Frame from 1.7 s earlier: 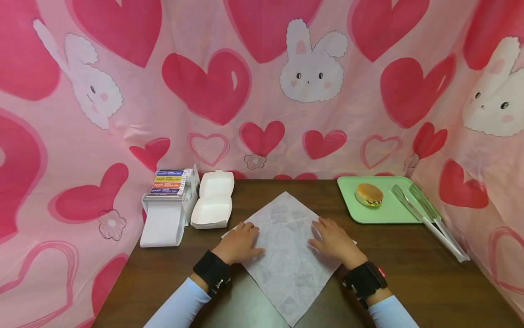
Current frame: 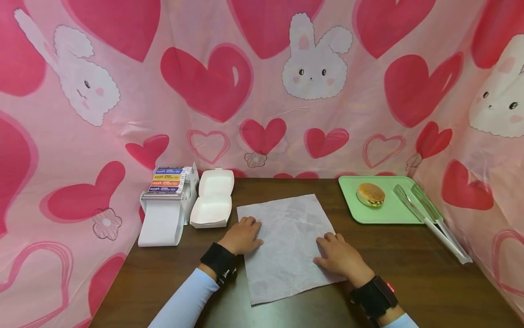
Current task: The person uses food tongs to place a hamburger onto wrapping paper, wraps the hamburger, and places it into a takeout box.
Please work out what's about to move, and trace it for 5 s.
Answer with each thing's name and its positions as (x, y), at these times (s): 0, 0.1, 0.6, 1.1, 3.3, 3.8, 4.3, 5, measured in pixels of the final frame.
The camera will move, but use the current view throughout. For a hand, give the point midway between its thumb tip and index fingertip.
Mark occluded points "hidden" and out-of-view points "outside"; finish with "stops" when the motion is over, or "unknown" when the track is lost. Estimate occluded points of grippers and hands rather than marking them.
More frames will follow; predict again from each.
metal tongs with white handles: (432, 223) (432, 223) (432, 223) (432, 223) (428, 218) (428, 217) (407, 211) (399, 213)
right hand: (314, 255) (314, 258) (311, 263) (310, 263) (449, 246) (448, 242) (428, 235) (422, 232)

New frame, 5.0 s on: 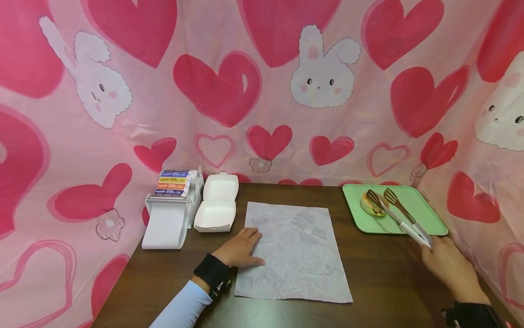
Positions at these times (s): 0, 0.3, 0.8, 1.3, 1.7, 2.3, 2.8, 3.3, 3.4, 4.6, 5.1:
metal tongs with white handles: (404, 222) (404, 221) (403, 220) (400, 217) (404, 217) (404, 222) (406, 218) (405, 218) (404, 217) (397, 220) (359, 236)
hamburger: (374, 204) (374, 204) (374, 204) (374, 204) (374, 204) (374, 204) (378, 201) (378, 200) (377, 200) (374, 194) (325, 208)
right hand: (428, 243) (425, 244) (425, 239) (421, 237) (424, 238) (427, 239) (423, 237) (420, 235) (419, 235) (413, 240) (380, 256)

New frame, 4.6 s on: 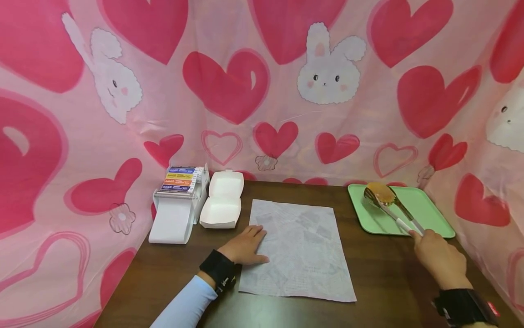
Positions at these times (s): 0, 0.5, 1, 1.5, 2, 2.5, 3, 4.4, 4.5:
metal tongs with white handles: (403, 220) (364, 235) (330, 250) (326, 253) (328, 253) stops
hamburger: (380, 194) (330, 208) (298, 230) (293, 236) (294, 236) (293, 235) (296, 232) (291, 239) (291, 239)
right hand: (419, 241) (385, 256) (356, 269) (350, 269) (355, 262) (355, 261) (358, 259) (353, 263) (352, 263)

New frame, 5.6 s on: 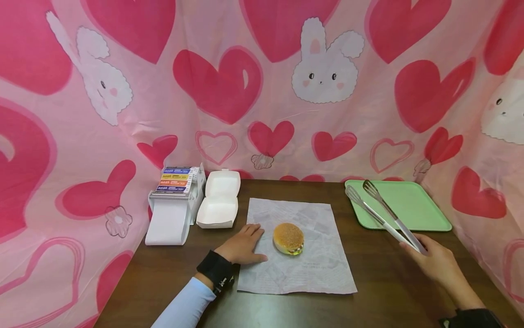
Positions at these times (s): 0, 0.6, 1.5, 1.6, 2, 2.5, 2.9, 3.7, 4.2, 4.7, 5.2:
metal tongs with white handles: (390, 219) (423, 217) (426, 219) (426, 219) (424, 220) (424, 219) (427, 222) stops
right hand: (406, 242) (438, 234) (440, 236) (440, 236) (441, 238) (441, 236) (409, 220) (311, 229) (307, 235) stops

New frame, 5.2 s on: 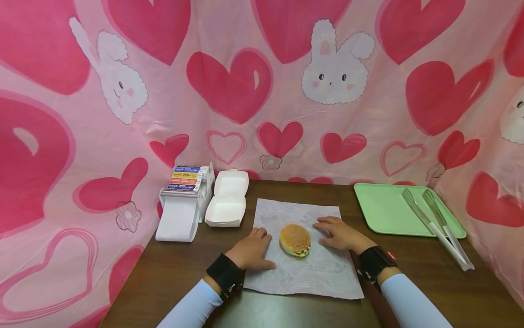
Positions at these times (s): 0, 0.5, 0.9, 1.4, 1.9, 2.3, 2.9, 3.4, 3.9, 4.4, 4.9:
left hand: (270, 255) (272, 255) (273, 248) (272, 246) (272, 245) (274, 239) (282, 218) (288, 204) (295, 197) (300, 198) (304, 217)
right hand: (314, 237) (317, 241) (321, 252) (322, 261) stops

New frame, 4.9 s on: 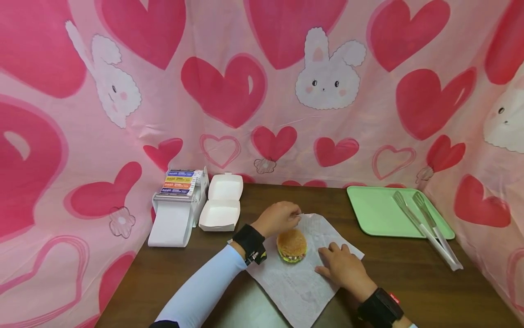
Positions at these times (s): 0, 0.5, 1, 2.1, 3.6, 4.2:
left hand: (298, 220) (291, 249) (293, 266) (292, 254) (295, 259) (286, 249)
right hand: (317, 264) (317, 265) (317, 264) (318, 263) (305, 301) (297, 234)

